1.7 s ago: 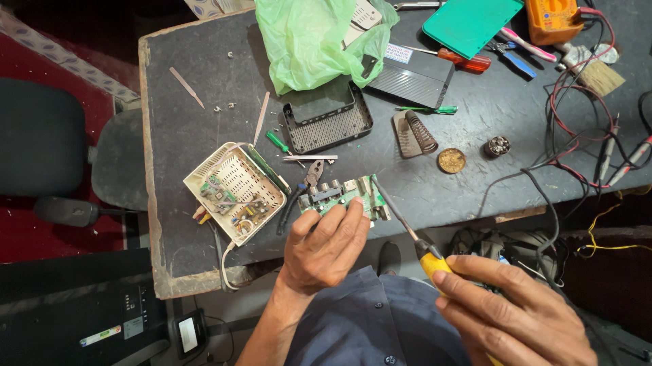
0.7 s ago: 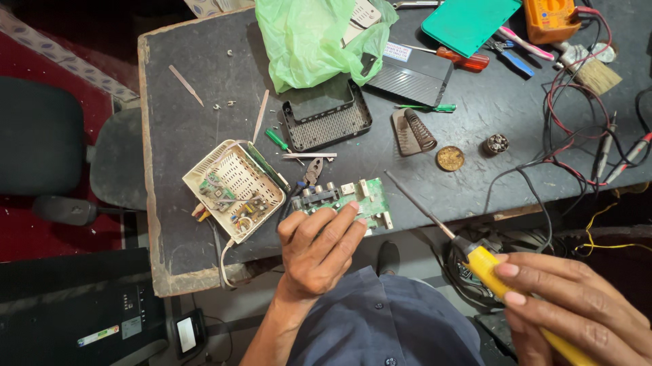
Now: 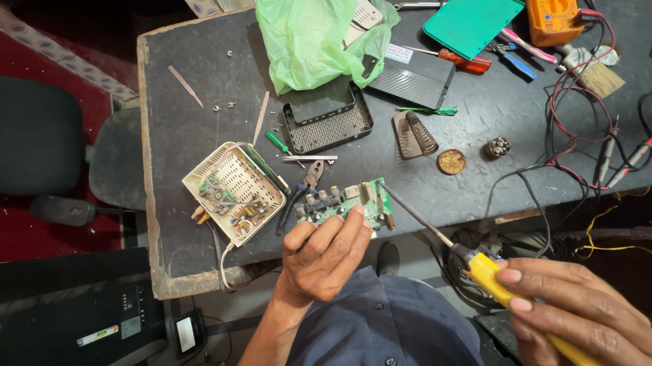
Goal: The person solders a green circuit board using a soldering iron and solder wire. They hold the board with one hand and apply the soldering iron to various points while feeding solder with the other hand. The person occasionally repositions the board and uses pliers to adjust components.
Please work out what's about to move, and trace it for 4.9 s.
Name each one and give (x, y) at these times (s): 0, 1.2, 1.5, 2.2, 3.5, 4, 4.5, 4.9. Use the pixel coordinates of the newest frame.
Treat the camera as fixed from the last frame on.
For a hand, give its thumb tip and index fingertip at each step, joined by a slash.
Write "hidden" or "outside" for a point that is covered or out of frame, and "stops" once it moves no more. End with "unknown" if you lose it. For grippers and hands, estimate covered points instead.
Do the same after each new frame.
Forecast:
green circuit board: (346, 205) (344, 205) (350, 201) (360, 211) (362, 213) stops
yellow-handled soldering iron: (487, 273) (485, 270) (459, 242) (432, 223) (409, 234) (408, 236) (403, 245) (425, 233)
left hand: (365, 232)/(366, 223) (366, 229)/(366, 221) (361, 226)/(364, 213) (375, 232)/(362, 198) (373, 232)/(364, 203) stops
right hand: (512, 303)/(522, 300) (511, 298)/(520, 292) (487, 254)/(484, 245) (440, 234)/(445, 225) (415, 242)/(420, 235) (413, 247)/(419, 239) (404, 261)/(405, 252) (424, 248)/(423, 241)

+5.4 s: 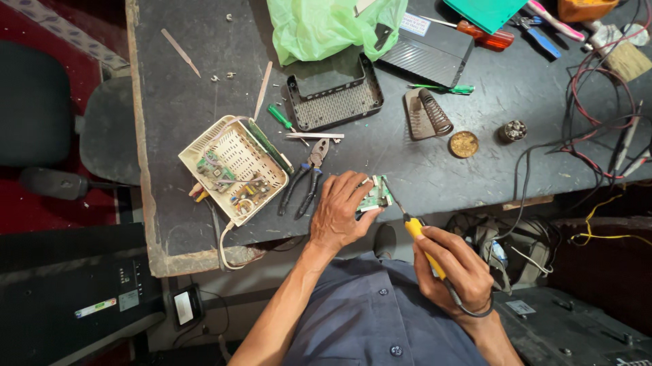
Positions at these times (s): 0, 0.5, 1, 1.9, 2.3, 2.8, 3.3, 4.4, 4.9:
yellow-handled soldering iron: (416, 229) (413, 229) (427, 223) (471, 228) (468, 227) (484, 213) (522, 178) (442, 197) (438, 198)
left hand: (378, 213)/(370, 184) (378, 212)/(369, 183) (378, 211)/(369, 184) (377, 212)/(368, 180) (376, 212)/(369, 184) (378, 213)/(367, 188) (384, 213)/(375, 186) (390, 210)/(384, 184) (391, 210)/(384, 185)
right hand: (418, 243)/(420, 237) (416, 246)/(417, 239) (431, 238)/(435, 232) (490, 239)/(485, 234) (489, 236)/(484, 229) (499, 218)/(503, 216) (539, 174)/(543, 178) (454, 195)/(458, 192) (449, 199)/(453, 196)

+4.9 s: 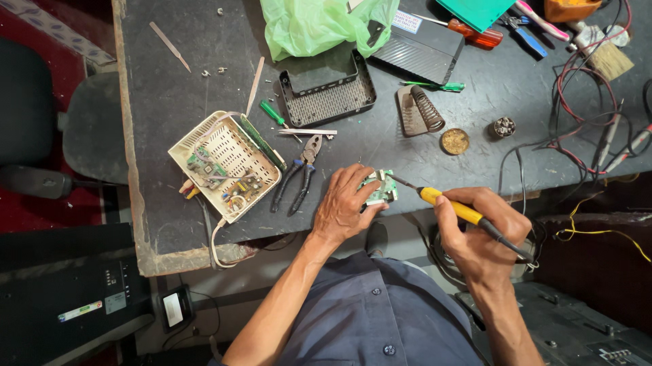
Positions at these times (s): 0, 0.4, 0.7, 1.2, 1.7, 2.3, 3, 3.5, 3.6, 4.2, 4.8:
green circuit board: (375, 188) (376, 187) (376, 187) (376, 188) (377, 187) (377, 187) (377, 187) (377, 168) (377, 179) stops
yellow-handled soldering iron: (432, 196) (441, 198) (437, 198) (432, 206) (434, 203) (434, 207) (434, 207) (492, 204) (491, 209) (449, 207) (434, 200)
left hand: (385, 208)/(379, 183) (385, 208)/(378, 183) (385, 207)/(378, 182) (385, 207)/(378, 182) (385, 208)/(379, 182) (386, 208)/(379, 182) (386, 208)/(379, 182) (386, 192)/(373, 167) (387, 199)/(379, 173) stops
right hand: (443, 198)/(447, 195) (451, 200)/(456, 197) (449, 200)/(453, 197) (438, 210)/(444, 205) (439, 209)/(449, 205) (441, 212)/(449, 209) (442, 212)/(448, 208) (511, 218)/(516, 217) (507, 218)/(512, 220) (457, 213)/(467, 209) (440, 205)/(450, 202)

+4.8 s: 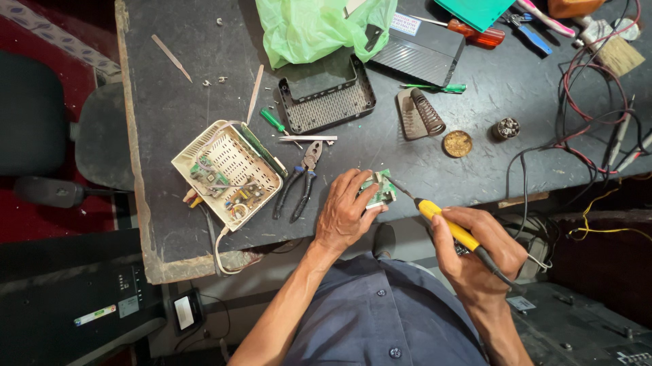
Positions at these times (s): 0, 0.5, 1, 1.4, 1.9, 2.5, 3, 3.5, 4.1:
green circuit board: (374, 190) (373, 191) (374, 191) (370, 177) (372, 187) stops
yellow-handled soldering iron: (431, 210) (422, 205) (415, 183) (452, 191) (462, 203) (426, 196) (427, 183) (424, 185) (421, 184)
right hand: (438, 215)/(447, 213) (430, 208)/(435, 205) (422, 183)/(429, 175) (471, 199)/(482, 198) (476, 207)/(488, 202) (435, 197)/(442, 193) (435, 177)/(444, 174) (433, 177)/(442, 177) (430, 178)/(441, 179)

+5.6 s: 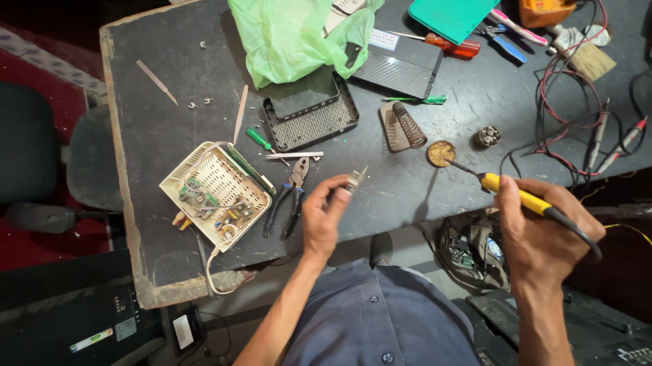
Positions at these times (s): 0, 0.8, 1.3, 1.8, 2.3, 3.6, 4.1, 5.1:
green circuit board: (348, 187) (346, 195) (366, 204) stops
yellow-handled soldering iron: (493, 183) (476, 208) (439, 207) (419, 196) (404, 180) (400, 164) (401, 164) (393, 161)
left hand: (349, 190)/(351, 181) (321, 180)/(350, 176) (377, 226)/(365, 188) (377, 224)/(364, 186) (375, 223)/(364, 186) (375, 222)/(364, 185) stops
right hand: (508, 177)/(515, 185) (503, 203)/(504, 209) (449, 206)/(458, 199) (430, 192)/(437, 186) (404, 176)/(414, 169) (396, 146)/(412, 147) (398, 147)/(414, 147) (383, 150)/(399, 144)

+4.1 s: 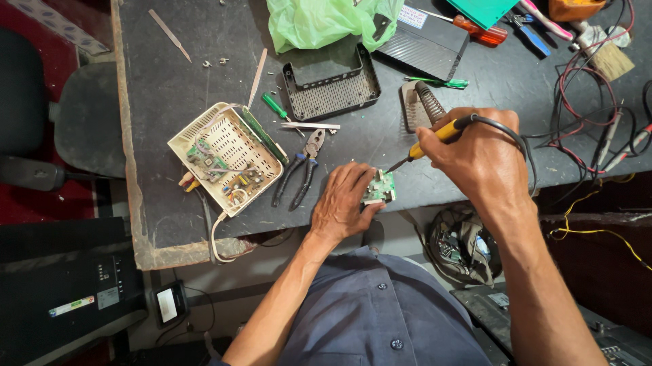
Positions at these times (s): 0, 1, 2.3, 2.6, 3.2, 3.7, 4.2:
green circuit board: (375, 188) (374, 186) (375, 183) (375, 184) (373, 188) (376, 165) (383, 176)
yellow-handled soldering iron: (419, 149) (410, 145) (423, 149) (417, 146) (413, 159) (533, 167) (529, 188)
left hand: (379, 208)/(372, 170) (380, 204)/(371, 166) (381, 205)/(370, 165) (381, 203)/(370, 163) (382, 207)/(373, 166) (384, 185)/(367, 147) (390, 199)/(378, 158)
right hand: (418, 131)/(433, 133) (402, 133)/(417, 129) (420, 141)/(430, 136) (397, 149)/(413, 142) (393, 156)/(411, 150) (551, 161)/(561, 162) (548, 178)/(557, 174)

